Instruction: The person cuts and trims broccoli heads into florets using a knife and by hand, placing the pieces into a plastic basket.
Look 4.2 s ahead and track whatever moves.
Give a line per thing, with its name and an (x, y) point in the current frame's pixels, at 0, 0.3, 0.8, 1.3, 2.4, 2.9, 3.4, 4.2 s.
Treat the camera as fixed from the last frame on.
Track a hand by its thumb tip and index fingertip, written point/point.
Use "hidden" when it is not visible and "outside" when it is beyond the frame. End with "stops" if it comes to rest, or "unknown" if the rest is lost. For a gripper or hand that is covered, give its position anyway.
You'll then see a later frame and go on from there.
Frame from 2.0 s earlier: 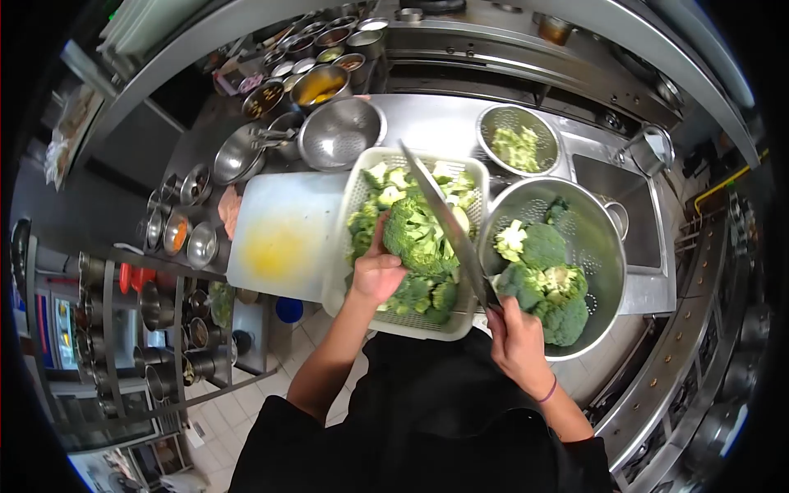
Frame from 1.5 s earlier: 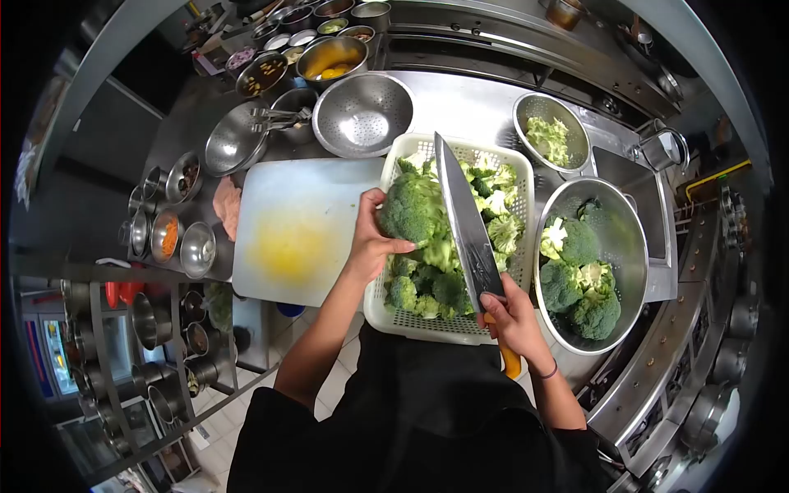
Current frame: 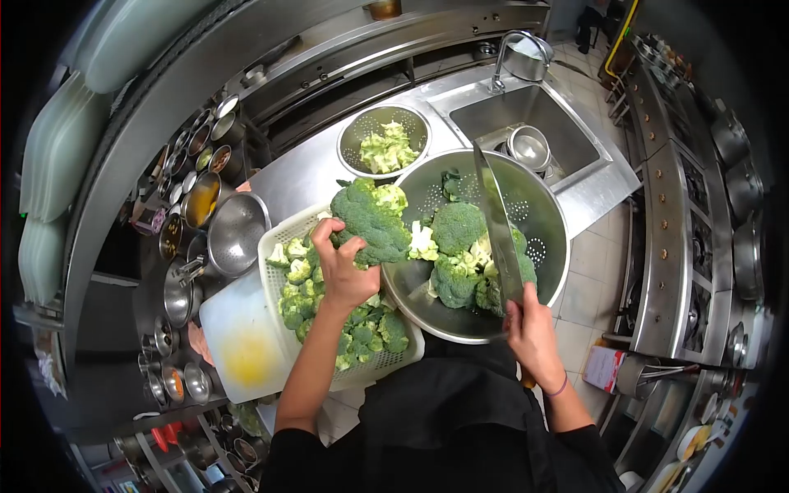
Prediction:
chef's knife with orange handle: (503, 246) (471, 271) (501, 296) (537, 252) (287, 307) (303, 292) (302, 334) (295, 333)
broccoli head: (371, 222) (389, 217) (419, 232) (312, 247) (280, 327) (290, 332) (301, 345) (297, 341)
left hand: (383, 253)/(361, 241) (391, 252)/(380, 237) (399, 262)/(411, 268) (313, 277)/(294, 251) (251, 328)/(270, 307) (247, 320)/(270, 298) (266, 312)/(294, 303) (263, 319)/(284, 310)
right hand: (507, 306)/(515, 301) (499, 323)/(510, 321) (517, 325)/(503, 313) (539, 300)/(543, 285) (325, 348)/(326, 340) (339, 332)/(333, 324) (352, 350)/(349, 345) (324, 350)/(318, 345)

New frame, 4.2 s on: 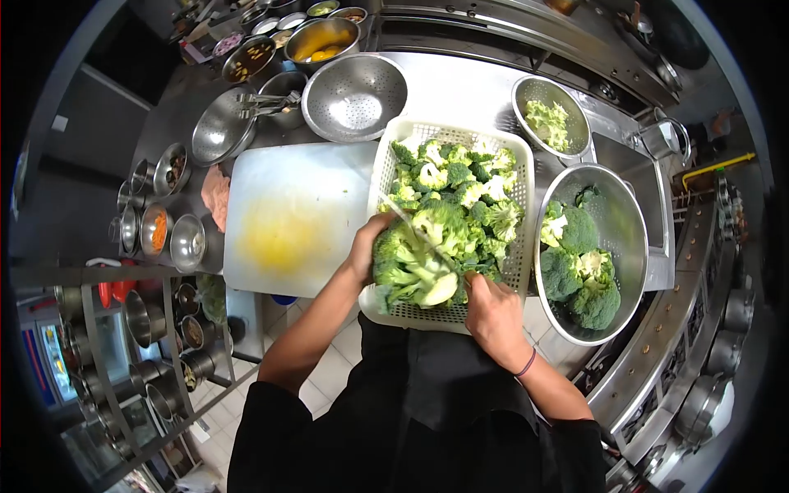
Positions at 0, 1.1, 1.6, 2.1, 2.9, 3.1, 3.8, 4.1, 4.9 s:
chef's knife with orange handle: (438, 253) (463, 230) (526, 232) (520, 249) (481, 196) (443, 190) (482, 202) (479, 202) (596, 282)
broccoli head: (417, 259) (415, 264) (407, 295) (431, 259) (417, 201) (414, 195) (424, 204) (422, 194) (602, 240)
left hand: (388, 212)/(412, 214) (374, 223)/(401, 217) (377, 269)/(408, 251) (381, 265)/(411, 229) (408, 228)/(391, 161) (421, 230)/(391, 158) (392, 168)/(432, 165) (376, 174)/(433, 174) (591, 274)/(609, 208)
right hand: (468, 288)/(470, 280) (478, 298)/(487, 288) (519, 285)/(525, 274) (525, 310)/(531, 298) (496, 271)/(508, 268) (465, 255)/(477, 250) (502, 274)/(515, 269) (490, 267)/(501, 263) (571, 334)/(590, 319)

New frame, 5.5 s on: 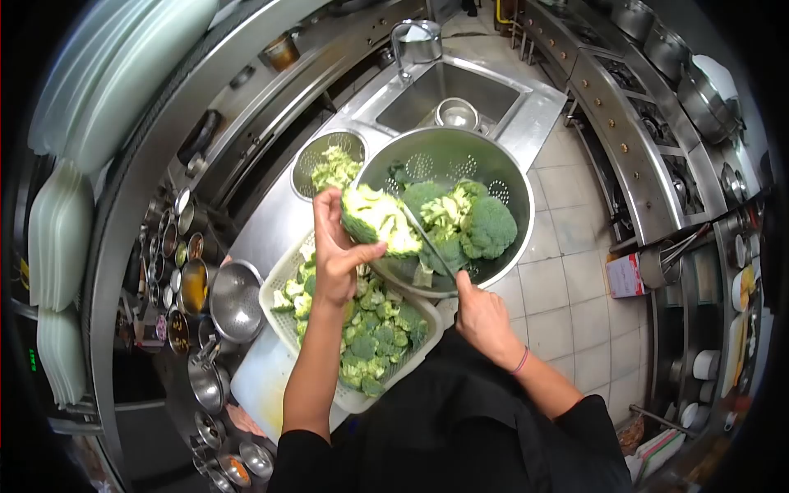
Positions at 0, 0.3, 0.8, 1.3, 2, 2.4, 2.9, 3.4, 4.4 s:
chef's knife with orange handle: (438, 253) (437, 249) (359, 344) (360, 359) (352, 337) (346, 331) (353, 334) (358, 352) (364, 351)
broccoli head: (378, 221) (331, 261) (270, 349) (288, 354) (279, 349) (280, 350) (283, 346) (274, 357) (314, 347)
left hand: (384, 247)/(344, 189) (306, 287)/(315, 245) (278, 359)/(255, 347) (292, 370)/(285, 366) (282, 358)/(265, 350) (276, 364)/(272, 341) (275, 363)/(274, 343) (291, 357)/(267, 357) (315, 365)/(314, 353)
right hand: (465, 305)/(464, 285) (463, 301)/(464, 287) (416, 363)/(413, 354) (394, 367)/(392, 355) (405, 345)/(391, 342) (400, 349)/(396, 342) (405, 354)/(402, 347) (413, 362)/(411, 355) (390, 352)/(383, 343)

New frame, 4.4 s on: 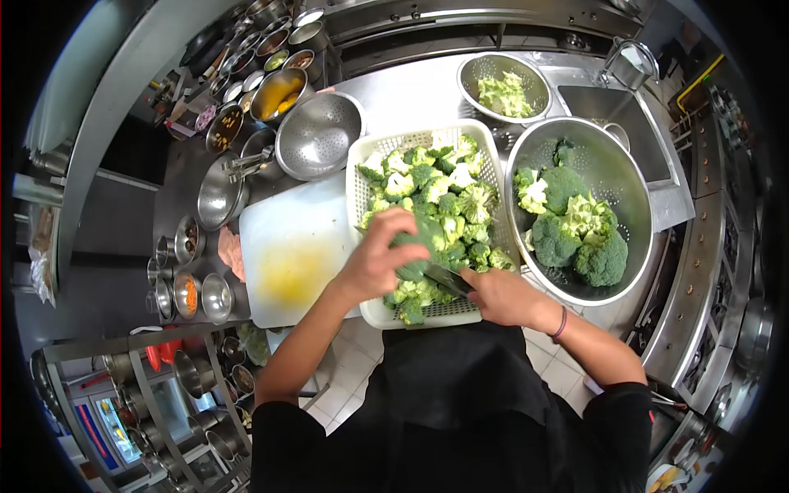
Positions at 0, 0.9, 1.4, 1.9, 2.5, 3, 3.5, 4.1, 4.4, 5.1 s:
chef's knife with orange handle: (450, 281) (447, 268) (453, 267) (453, 271) (432, 252) (450, 234) (386, 193) (365, 203) (355, 221) (632, 202)
broccoli head: (414, 244) (357, 211) (369, 214) (429, 228) (378, 234) (362, 241) (399, 253) (360, 252) (362, 270) hidden
left hand: (394, 261)/(415, 252) (358, 221)/(337, 201) (373, 221)/(357, 200) (421, 245)/(420, 221) (365, 224)/(365, 210) (334, 234)/(359, 215) (374, 227)/(402, 211) (360, 262)/(332, 182) (371, 263)/(356, 206) (476, 165)/(452, 113)
right hand: (477, 301)/(476, 287) (496, 313)/(500, 304) (511, 315)/(507, 304) (472, 289)/(468, 273) (467, 297)/(467, 283) (477, 293)/(483, 278) (421, 272)/(422, 256) (413, 284)/(414, 273) (399, 285)/(408, 273) (630, 246)/(632, 229)

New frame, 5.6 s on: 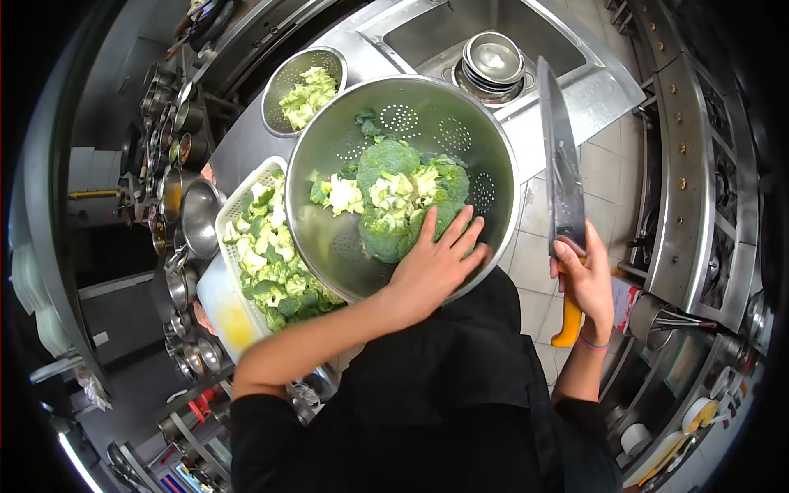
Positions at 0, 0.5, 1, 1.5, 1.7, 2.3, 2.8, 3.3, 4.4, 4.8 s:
chef's knife with orange handle: (565, 197) (540, 191) (453, 181) (281, 231) (231, 278) (192, 295) (191, 276) (210, 255) (177, 336) (201, 285)
broccoli head: (441, 191) (408, 215) (356, 226) (251, 279) (254, 285) (238, 289) (216, 276) (212, 278) (251, 328) (244, 321)
left hand: (446, 272)/(482, 246) (391, 255)/(387, 206) (360, 261)/(299, 212) (227, 328)/(229, 278) (229, 310)/(232, 285) (208, 304)/(212, 286) (202, 314)/(189, 273) (187, 301)/(189, 276) (207, 332)/(217, 315) (206, 332)/(212, 308)
right hand: (556, 242)/(559, 224) (541, 248)/(541, 220) (473, 250)/(473, 221) (309, 313)/(320, 295) (263, 325)/(261, 320) (222, 315)/(222, 312) (217, 305)/(218, 303) (232, 305)/(236, 293) (225, 340)/(219, 337) (230, 311)/(234, 303)

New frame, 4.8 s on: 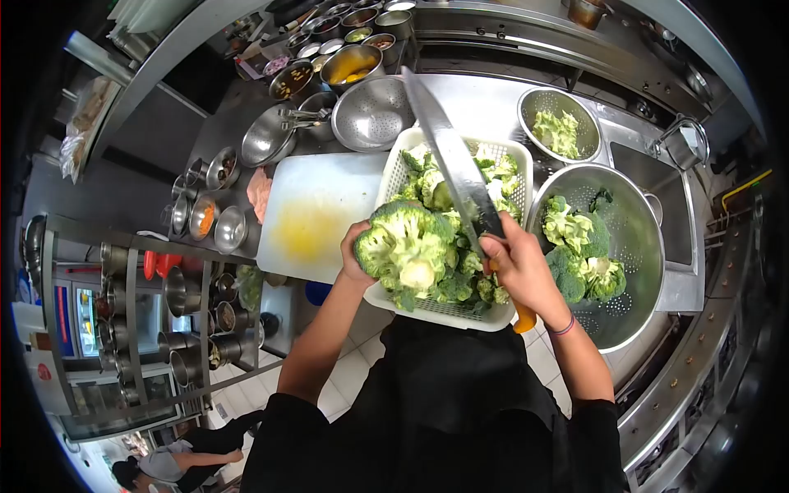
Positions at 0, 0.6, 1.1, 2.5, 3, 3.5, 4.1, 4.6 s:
chef's knife with orange handle: (464, 185) (381, 192) (407, 171) (408, 167) (463, 166) (500, 155) (464, 195) (486, 218)
broccoli head: (406, 249) (405, 207) (401, 198) (388, 196) (392, 206) (431, 197) (425, 202) (422, 195)
left hand: (359, 222)/(399, 208) (368, 192)/(403, 189) (358, 185)/(390, 173) (341, 185)/(375, 162) (351, 196)/(383, 174) (385, 194)/(411, 181) (422, 219)/(402, 172) (417, 218)/(413, 177)
right hand: (483, 242)/(491, 237) (460, 237)/(470, 234) (459, 232)/(470, 234) (445, 245)/(457, 244) (456, 250)/(467, 243) (487, 235)/(499, 229) (468, 250)/(479, 247) (484, 247)/(483, 237)

